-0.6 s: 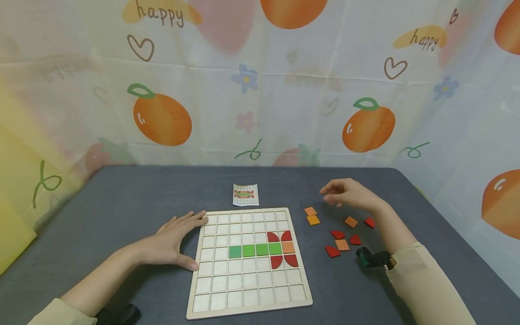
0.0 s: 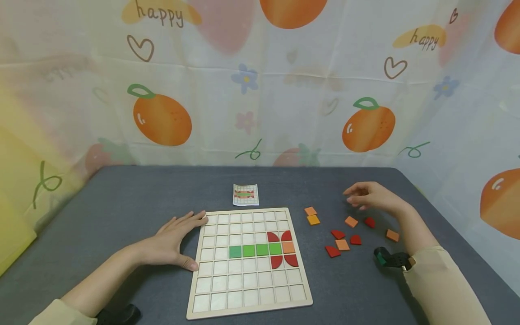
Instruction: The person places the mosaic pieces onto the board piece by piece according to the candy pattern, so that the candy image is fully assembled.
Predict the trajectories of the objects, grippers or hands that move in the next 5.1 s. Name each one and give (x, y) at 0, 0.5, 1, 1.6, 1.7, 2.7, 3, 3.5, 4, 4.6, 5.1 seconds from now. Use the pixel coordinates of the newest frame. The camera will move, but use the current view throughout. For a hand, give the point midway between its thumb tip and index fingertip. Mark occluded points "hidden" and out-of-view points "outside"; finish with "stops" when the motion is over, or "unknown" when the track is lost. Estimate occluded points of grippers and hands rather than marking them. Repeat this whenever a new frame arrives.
salmon-orange square tile: (392, 236) (392, 236) (392, 236) (392, 236) (392, 236) (392, 236) (390, 233) (374, 222) (337, 217) (301, 222) (276, 230)
right hand: (339, 197) (352, 199) (360, 206) (360, 211) (361, 212) (382, 234) (381, 231) (364, 220) (328, 215) (293, 217) (269, 226)

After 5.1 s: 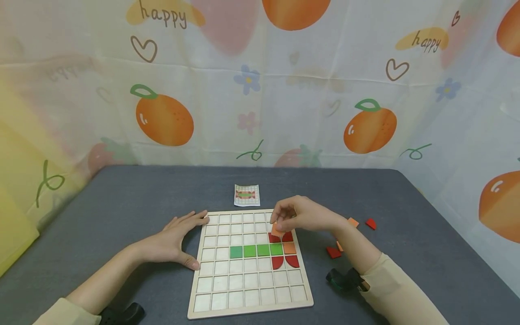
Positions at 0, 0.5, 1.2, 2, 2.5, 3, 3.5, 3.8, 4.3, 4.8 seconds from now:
salmon-orange square tile: (277, 230) (263, 242) (264, 258) (265, 263) stops
right hand: (270, 227) (255, 237) (256, 254) (257, 258) (261, 238) (292, 205) (304, 202) (304, 205) (303, 208) (304, 210)

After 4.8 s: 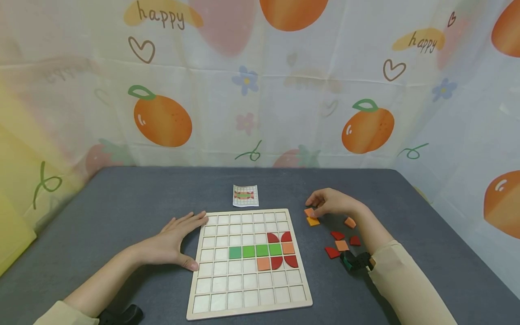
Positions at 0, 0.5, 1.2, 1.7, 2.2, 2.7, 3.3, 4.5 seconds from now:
salmon-orange square tile: (310, 212) (311, 212) (312, 214) (312, 213) (298, 211) (269, 226) (250, 245) (250, 265)
right hand: (303, 210) (305, 211) (304, 212) (304, 211) (290, 209) (262, 221) (244, 240) (243, 262)

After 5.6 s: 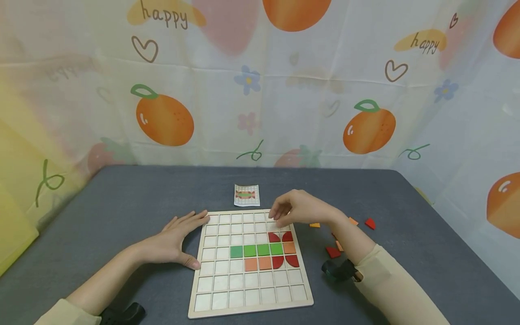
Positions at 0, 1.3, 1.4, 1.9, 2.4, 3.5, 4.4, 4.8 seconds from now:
yellow-orange square tile: (314, 225) (313, 222) (314, 222) (316, 220) (314, 218) (277, 219) (262, 236) (262, 238)
right hand: (269, 222) (310, 221) (310, 221) (314, 220) (309, 216) (268, 215) (255, 232) (256, 234)

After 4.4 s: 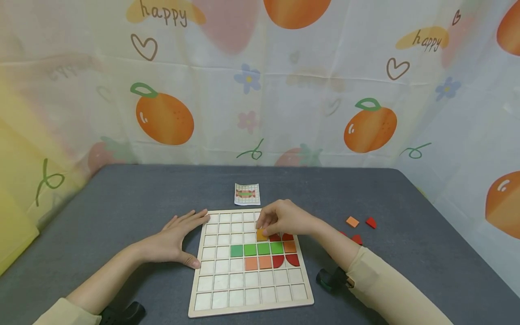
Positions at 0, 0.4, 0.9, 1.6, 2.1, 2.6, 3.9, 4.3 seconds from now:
right hand: (255, 231) (256, 233) (256, 233) (264, 220) (299, 210) (328, 210) (347, 221) (346, 218)

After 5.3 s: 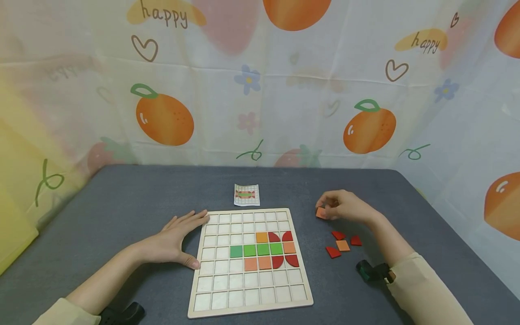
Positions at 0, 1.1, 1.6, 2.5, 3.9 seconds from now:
salmon-orange square tile: (322, 213) (258, 221) (249, 234) (249, 238) (249, 239)
right hand: (315, 210) (252, 218) (243, 228) (244, 235) (251, 221)

